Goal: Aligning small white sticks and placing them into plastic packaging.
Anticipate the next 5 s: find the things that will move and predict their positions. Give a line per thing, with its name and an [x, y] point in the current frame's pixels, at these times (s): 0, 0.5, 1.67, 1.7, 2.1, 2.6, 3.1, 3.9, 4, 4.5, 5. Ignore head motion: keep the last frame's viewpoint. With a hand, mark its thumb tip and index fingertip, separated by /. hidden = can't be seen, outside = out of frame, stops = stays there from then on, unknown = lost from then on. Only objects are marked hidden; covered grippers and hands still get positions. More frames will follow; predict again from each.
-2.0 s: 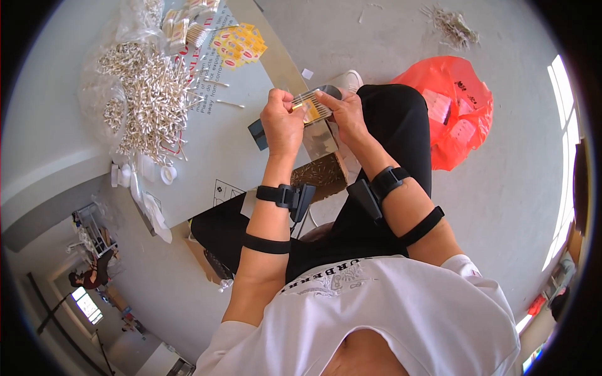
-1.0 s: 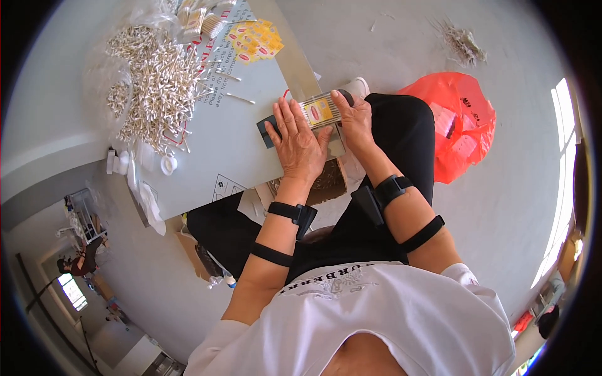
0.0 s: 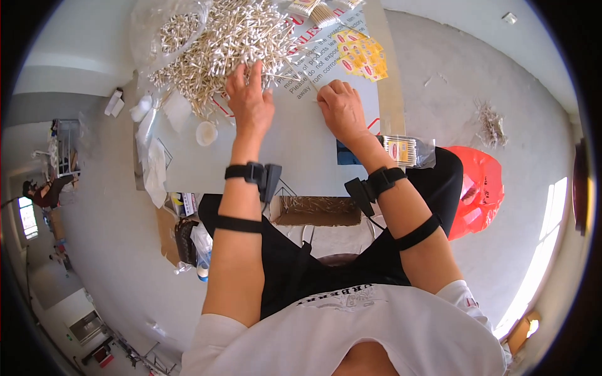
single cotton swab: hidden hidden [323, 114] [323, 114] [323, 114] [323, 114] [323, 114] [329, 125] [331, 128] [331, 140] [324, 136]
left hand: [264, 90]/[260, 63] [258, 88]/[260, 64] [324, 151]/[313, 119] [323, 148]/[312, 117] [305, 131]/[301, 112] [306, 138]/[311, 133] [298, 147]/[303, 139] [301, 152]/[306, 149] stops
right hand: [320, 104]/[321, 97] [273, 73]/[278, 50] [343, 142]/[349, 131] [341, 144]/[346, 132] [321, 180]/[323, 171] [334, 153]/[340, 147] [343, 156]/[344, 144] [340, 135]/[345, 135] [337, 135]/[337, 134] [335, 145]/[327, 142] [328, 151]/[330, 147]

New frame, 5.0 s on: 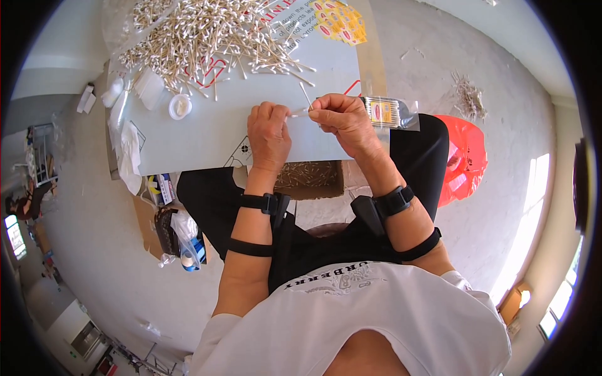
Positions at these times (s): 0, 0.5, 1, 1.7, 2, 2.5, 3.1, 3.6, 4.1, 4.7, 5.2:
single cotton swab: [307, 97] [300, 118] [309, 115] [301, 103] [301, 103] [301, 103] hidden hidden hidden hidden hidden
single cotton swab: [297, 111] [292, 114] [294, 113] [287, 173] hidden hidden hidden hidden hidden hidden hidden
left hand: [282, 119]/[287, 115] [266, 107]/[267, 106] [270, 120]/[269, 115] [276, 125]/[279, 120] [285, 85]/[271, 56] [286, 99]/[281, 76] [293, 118]/[291, 109] [266, 116]/[258, 98] [308, 124]/[297, 95] [273, 86]/[253, 60] [274, 90]/[264, 65]
right hand: [311, 113]/[312, 110] [310, 136]/[313, 135] [327, 118]/[330, 113] [315, 103]/[322, 96] [308, 80]/[314, 71] [316, 102]/[318, 97] [287, 80]/[288, 77] [277, 77]/[279, 74] [308, 100]/[311, 96] [277, 68]/[280, 60] [305, 85]/[311, 82]

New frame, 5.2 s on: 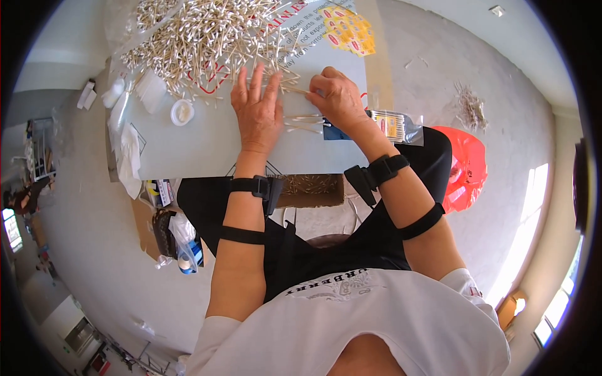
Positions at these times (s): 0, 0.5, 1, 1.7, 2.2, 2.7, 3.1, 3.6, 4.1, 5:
row of cotton swabs: [304, 123] [304, 123] [304, 123] [304, 123] [304, 123] [304, 123] [304, 123] [304, 123] [321, 112] [317, 112]
left hand: [278, 99]/[269, 73] [267, 106]/[269, 81] [278, 113]/[278, 94] [267, 95]/[265, 71] [261, 86]/[264, 76] [261, 85]/[263, 75] [257, 85]/[256, 73] [269, 88]/[263, 67] [325, 126]/[309, 87] [300, 119]/[295, 99]
right hand: [309, 95]/[315, 92] [325, 101]/[328, 95] [324, 101]/[326, 99] [280, 83]/[281, 79] [318, 101]/[322, 99] [281, 77]/[284, 74] [307, 81]/[309, 79] [323, 91]/[324, 94] [340, 117]/[339, 102] [332, 106]/[331, 95]

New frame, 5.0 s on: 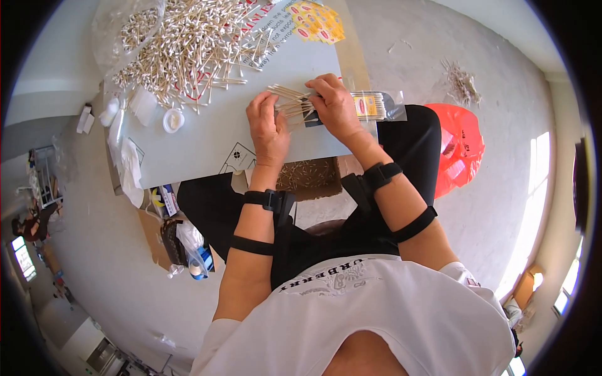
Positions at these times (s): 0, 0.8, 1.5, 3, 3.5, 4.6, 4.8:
row of cotton swabs: [294, 102] [290, 105] [295, 107] [309, 107] [309, 113] stops
left hand: [284, 111]/[276, 94] [269, 102]/[272, 99] [274, 94]/[277, 84] [321, 125]/[297, 85] [320, 124]/[297, 83] [287, 99]/[270, 80] [281, 98]/[273, 80]
right hand: [313, 95]/[310, 85] [303, 97]/[304, 86] [312, 107]/[313, 94] [315, 107]/[316, 103] [320, 118]/[325, 116] [324, 93]/[323, 78] [320, 92]/[318, 78]

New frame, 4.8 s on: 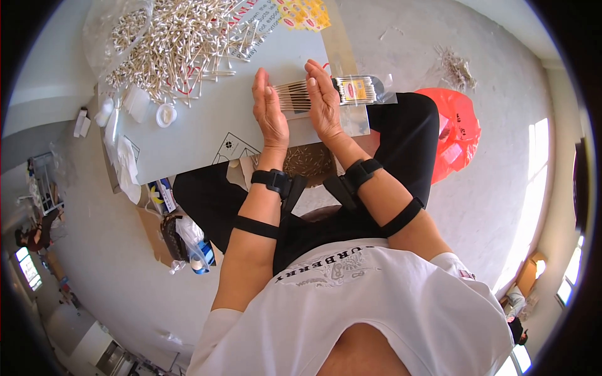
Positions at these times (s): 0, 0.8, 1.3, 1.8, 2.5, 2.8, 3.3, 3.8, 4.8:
left hand: [270, 86]/[262, 69] [277, 100]/[280, 94] [278, 97]/[279, 94] [284, 100]/[281, 87] [275, 87]/[263, 69] [287, 111]/[267, 77] [309, 121]/[286, 83] unknown
right hand: [309, 79]/[307, 65] [305, 84]/[305, 86] [307, 83]/[305, 86] [307, 84]/[306, 86] [307, 80]/[306, 67] [315, 88]/[311, 69] [323, 104]/[321, 96] [318, 106]/[317, 102] [318, 105]/[317, 98]

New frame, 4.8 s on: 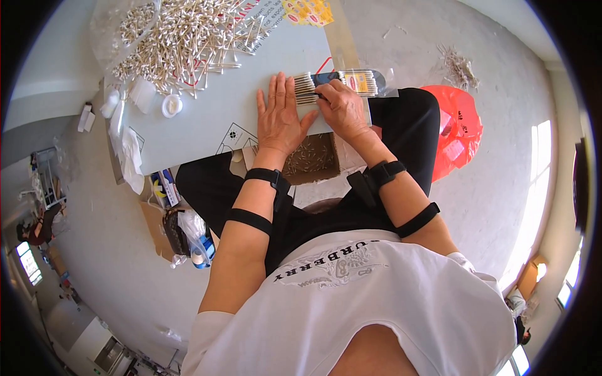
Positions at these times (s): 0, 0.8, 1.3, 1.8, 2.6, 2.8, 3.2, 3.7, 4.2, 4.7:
clear plastic swab packet with yellow label: [361, 83] [361, 83] [361, 83] [361, 83] [352, 82] [353, 82] [350, 83] [349, 82] [359, 83] [356, 83]
row of cotton swabs: [301, 89] [302, 89] [303, 90] [303, 90] [328, 86] [331, 86] [332, 85] [335, 83] [336, 84] [344, 85]
right hand: [321, 99]/[320, 91] [319, 99]/[315, 83] [317, 97]/[314, 79] [314, 100]/[311, 74] [346, 91]/[348, 65] [345, 92]/[347, 65] [344, 101]/[347, 66] [346, 97]/[347, 66] [378, 67]/[373, 65] [365, 67]/[352, 70]

